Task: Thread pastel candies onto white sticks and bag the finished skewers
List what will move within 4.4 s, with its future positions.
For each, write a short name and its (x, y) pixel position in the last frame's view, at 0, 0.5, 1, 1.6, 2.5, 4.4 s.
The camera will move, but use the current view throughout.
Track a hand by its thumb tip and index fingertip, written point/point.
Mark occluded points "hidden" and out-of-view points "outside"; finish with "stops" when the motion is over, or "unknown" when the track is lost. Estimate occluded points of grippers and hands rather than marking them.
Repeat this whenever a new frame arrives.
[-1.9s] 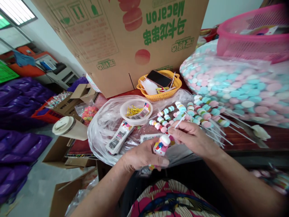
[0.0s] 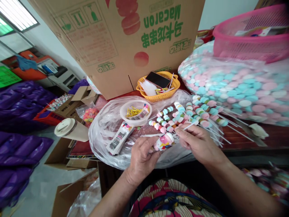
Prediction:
pastel candy skewer: (164, 142) (162, 143) (156, 150) (159, 138) (147, 146) (121, 142)
clear printed candy wrapper: (163, 144) (159, 145) (156, 150) (158, 140) (147, 146) (121, 143)
left hand: (162, 151)/(160, 140) (172, 152)/(167, 146) (164, 142)/(170, 138) (158, 135)/(161, 135) (150, 151)/(145, 153) (120, 133)/(124, 139)
right hand: (177, 130)/(185, 143) (171, 133)/(175, 142) (171, 127)/(183, 141) (157, 139)/(161, 140) (153, 147)/(152, 149) unknown

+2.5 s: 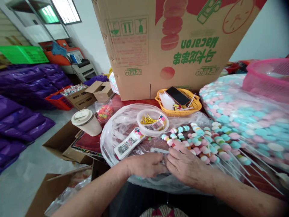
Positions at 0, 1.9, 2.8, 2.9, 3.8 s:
pastel candy skewer: (163, 160) (136, 148) (164, 160) (169, 152) (172, 187)
clear printed candy wrapper: (163, 161) (135, 149) (164, 161) (169, 152) (171, 189)
left hand: (168, 168)/(163, 169) (137, 138)/(139, 145) (165, 154)/(168, 159) (169, 158)/(172, 166) (180, 171)/(179, 157)

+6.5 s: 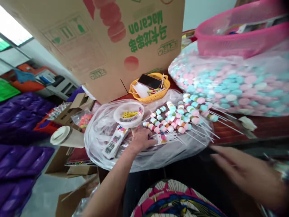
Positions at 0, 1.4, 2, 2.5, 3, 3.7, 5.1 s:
pastel candy skewer: hidden hidden hidden (177, 107) (182, 102) (174, 141) (163, 144)
clear printed candy wrapper: (156, 138) (150, 132) (153, 138) (146, 132) (141, 131) (155, 142) (154, 151)
left hand: (156, 141)/(152, 136) (149, 131)/(152, 134) (154, 139)/(153, 137) (142, 138)/(146, 136) (136, 137)/(142, 133) (152, 143)/(152, 146) (160, 168)/(157, 160)

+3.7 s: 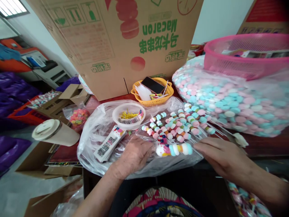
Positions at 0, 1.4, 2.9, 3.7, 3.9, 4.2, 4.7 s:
pastel candy skewer: (175, 149) (164, 152) (165, 155) (164, 155) (164, 155) (166, 161) (161, 153)
clear printed candy wrapper: (156, 149) (152, 158) (155, 157) (153, 154) (154, 154) stops
left hand: (153, 149)/(151, 153) (159, 178)/(155, 168) (165, 180)/(166, 157) (162, 175)/(161, 164) (159, 163)/(159, 155) (166, 164)/(167, 154) (161, 168)/(160, 159)
right hand: (207, 150)/(192, 148) (185, 147)/(179, 149) (189, 151)/(182, 155) (187, 155)/(179, 159) (188, 159)/(182, 164) (178, 161)/(172, 162) (179, 153)/(174, 157)

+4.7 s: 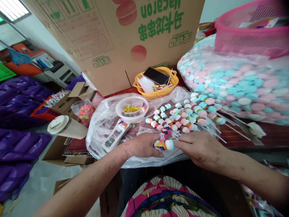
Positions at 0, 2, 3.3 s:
pastel candy skewer: (164, 145) (140, 159) (120, 144)
clear printed candy wrapper: (159, 145) (139, 160) (120, 145)
left hand: (164, 158)/(164, 150) (148, 148)/(148, 153) (119, 129)/(125, 133)
right hand: (183, 144)/(177, 149) (151, 143)/(144, 144) (130, 106)/(131, 110)

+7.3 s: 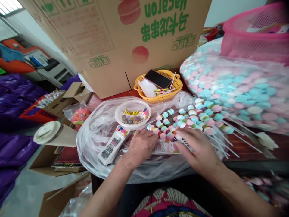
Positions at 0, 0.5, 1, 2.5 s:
clear printed candy wrapper: (160, 146) (167, 150) (167, 147) (164, 152)
left hand: (157, 143)/(160, 142) (169, 152)/(167, 158) (164, 149)/(164, 154) (156, 152)/(163, 148)
right hand: (176, 143)/(172, 135) (173, 151)/(173, 154) (173, 137)/(179, 143) (232, 151)/(214, 149)

